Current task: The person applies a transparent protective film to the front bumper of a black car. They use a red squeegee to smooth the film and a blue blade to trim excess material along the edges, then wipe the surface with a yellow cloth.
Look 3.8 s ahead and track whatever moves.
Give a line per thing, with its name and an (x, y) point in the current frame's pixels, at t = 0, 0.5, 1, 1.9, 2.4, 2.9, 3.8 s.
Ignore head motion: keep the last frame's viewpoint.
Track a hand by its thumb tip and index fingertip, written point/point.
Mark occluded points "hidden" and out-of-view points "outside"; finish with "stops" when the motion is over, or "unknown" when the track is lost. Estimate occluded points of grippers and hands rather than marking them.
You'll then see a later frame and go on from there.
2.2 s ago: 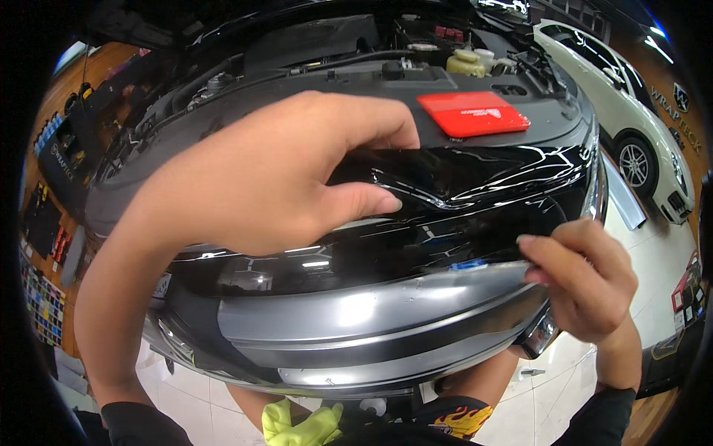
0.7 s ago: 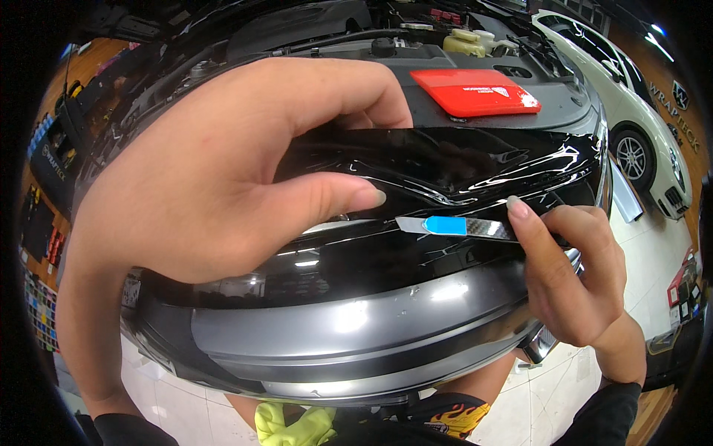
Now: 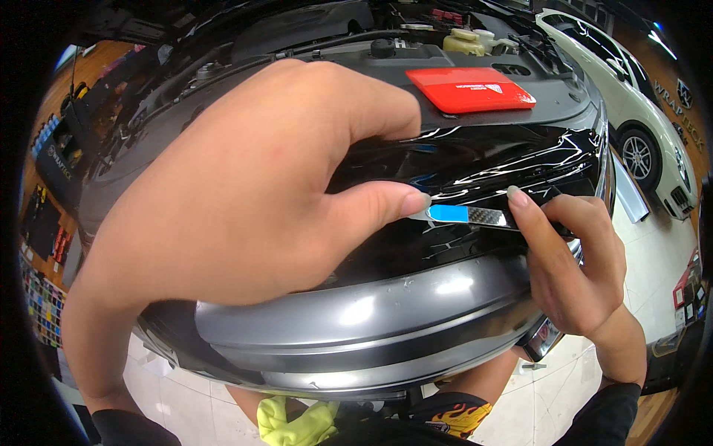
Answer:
red squeegee: (470, 89) (470, 89) (470, 89) (470, 89) (470, 89) (470, 89) (529, 86)
knife with blue tip: (470, 215) (475, 211) (539, 250) (519, 232) (523, 256) (585, 79) hidden
glossy black film strip: (468, 158) (482, 157) (517, 149) (517, 152) (555, 151) (543, 148) (546, 142)
left hand: (396, 216)/(380, 171) (401, 177)/(392, 121) (456, 167)/(426, 145) (454, 168)/(421, 147) (507, 165)/(478, 141) (492, 157)/(468, 135) (485, 157)/(458, 136)
right hand: (553, 242)/(519, 196) (550, 240)/(520, 191) (559, 273)/(560, 249) (559, 255)/(545, 223) (559, 281)/(550, 250) (604, 123)/(596, 107) (468, 80)/(455, 53)

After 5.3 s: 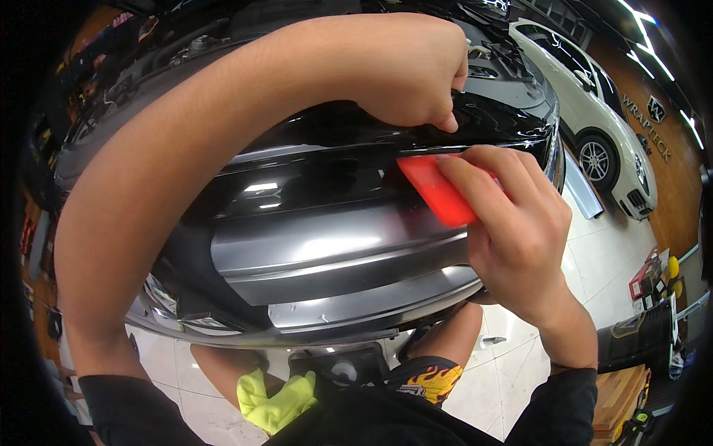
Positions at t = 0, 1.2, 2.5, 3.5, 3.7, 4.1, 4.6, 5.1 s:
red squeegee: (446, 187) (466, 170) (511, 175) (555, 159) (560, 166) (474, 166) (518, 173) (395, 184)
glossy black film strip: (479, 119) (488, 121) (504, 119) (514, 124) (515, 124) (515, 118) (507, 122) (506, 122)
left hand: (442, 126)/(413, 96) (452, 123)/(434, 100) (470, 117)/(445, 105) (494, 122)/(475, 110) (497, 122)/(478, 110) (483, 116)/(476, 107) (493, 126)/(475, 109) (479, 121)/(466, 104)
right hand: (481, 201)/(454, 162) (490, 183)/(473, 152) (503, 182)/(497, 152) (555, 169)/(547, 148) (565, 176)/(556, 154) (489, 172)/(474, 156) (530, 181)/(514, 155) (420, 191)/(411, 164)

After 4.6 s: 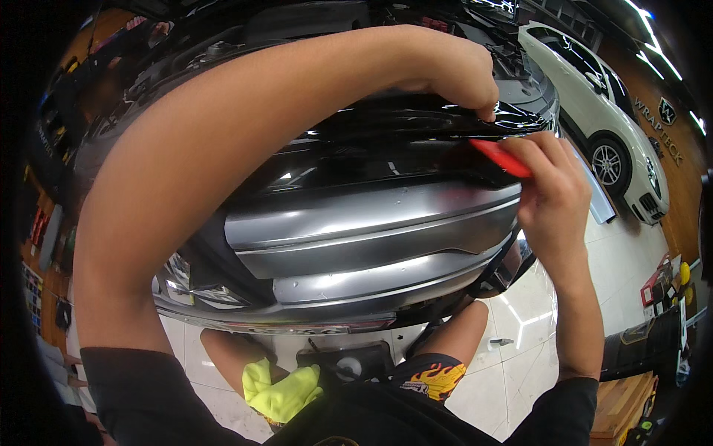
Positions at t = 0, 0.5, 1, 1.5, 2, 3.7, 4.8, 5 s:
red squeegee: (501, 157) (380, 165) (506, 149) (400, 187) (467, 169) (408, 393) stops
glossy black film strip: (501, 116) (501, 117) (494, 116) (484, 121) (486, 122) (458, 112) (449, 112) (460, 111)
left hand: (487, 119)/(471, 105) (474, 116)/(463, 101) (482, 109)/(471, 102) (476, 108)/(466, 102) (483, 120)/(471, 110) (417, 130)/(389, 100) (406, 140)/(383, 119) (424, 126)/(406, 102)
right hand: (523, 170)/(505, 144) (413, 178)/(403, 153) (532, 166)/(510, 139) (418, 209)/(403, 174) (473, 192)/(467, 159) (435, 361)/(434, 352) (429, 353)/(422, 348) (460, 330)/(454, 328)

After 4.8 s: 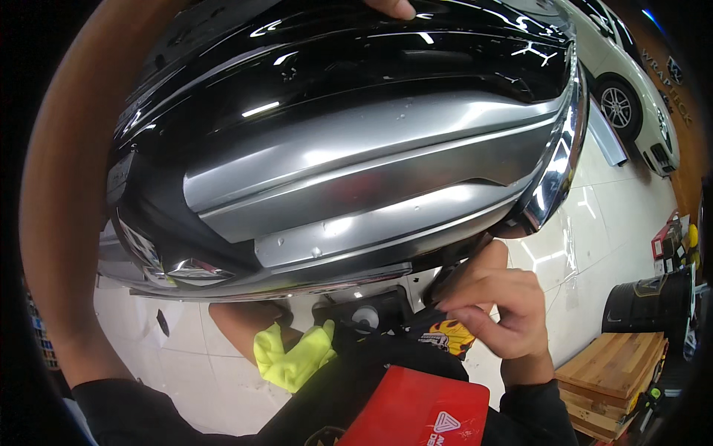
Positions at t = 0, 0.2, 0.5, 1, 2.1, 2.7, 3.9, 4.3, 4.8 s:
glossy black film strip: (457, 13) (470, 16) (463, 13) (461, 16) (457, 13) (456, 12) (483, 21) (521, 32) (528, 33)
left hand: (406, 46)/(375, 29) (427, 31)/(402, 10) (407, 33)/(378, 4) (402, 27)/(383, 2) (397, 23)/outside (402, 20)/outside (430, 16)/outside (484, 29)/(467, 8) (490, 24)/(490, 4)
right hand: (453, 311)/(444, 306) (490, 283)/(483, 280) (467, 291)/(457, 282) (417, 138)/(403, 65) (426, 107)/(418, 42) (426, 108)/(414, 44) (464, 113)/(458, 39) (503, 104)/(509, 54) (518, 90)/(520, 58)

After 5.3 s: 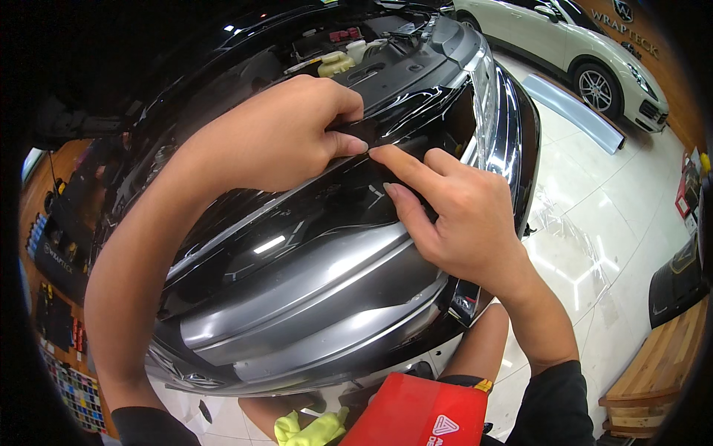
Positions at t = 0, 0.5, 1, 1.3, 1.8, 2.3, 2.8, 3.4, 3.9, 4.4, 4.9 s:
glossy black film strip: (396, 120) (396, 117) (394, 114) (391, 112) (415, 109) (419, 105) (424, 102) (427, 107) (427, 103) (425, 102) (435, 104)
left hand: (353, 149)/(327, 135) (357, 144)/(344, 124) (358, 141)/(341, 128) (358, 134)/(346, 118) (377, 127)/(370, 107) (382, 118)/(380, 100) (388, 111)/(383, 100) (387, 113)/(415, 94) (399, 106)/(405, 93) (398, 101)/(405, 92) (405, 105)/(414, 98)
right hand: (401, 190)/(382, 151) (402, 188)/(383, 152) (396, 196)/(377, 163) (395, 196)/(374, 162) (415, 185)/(395, 149) (428, 171)/(410, 139) (438, 154)/(422, 129) (455, 144)/(437, 120) (458, 144)/(440, 116) (457, 147)/(438, 120) (457, 152)/(435, 123)

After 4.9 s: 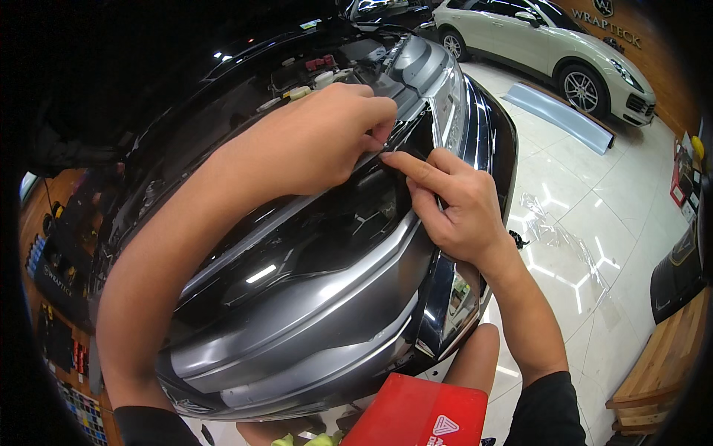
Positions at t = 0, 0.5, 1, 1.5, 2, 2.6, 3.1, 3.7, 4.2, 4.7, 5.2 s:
glossy black film strip: (390, 140) (387, 143) (388, 140) (382, 141) (391, 136) (390, 138) hidden hidden hidden (172, 210) (139, 305)
left hand: (360, 145)/(368, 136) (350, 147)/(371, 130) (351, 143)/(369, 122) (358, 148)/(375, 134) (370, 136)/(368, 131) (373, 132)/(371, 124) (368, 144)/(369, 131) (371, 132)/(367, 124) (357, 115)/(356, 106) (183, 101)/(183, 94) (136, 302)/(131, 270)
right hand: (416, 187)/(390, 160) (418, 184)/(390, 156) (422, 189)/(389, 156) (423, 186)/(393, 154) (422, 184)/(393, 152) (423, 186)/(395, 155) (431, 183)/(402, 150) (429, 180)/(399, 147) (428, 182)/(398, 149) (446, 173)/(419, 131) outside/(306, 438)

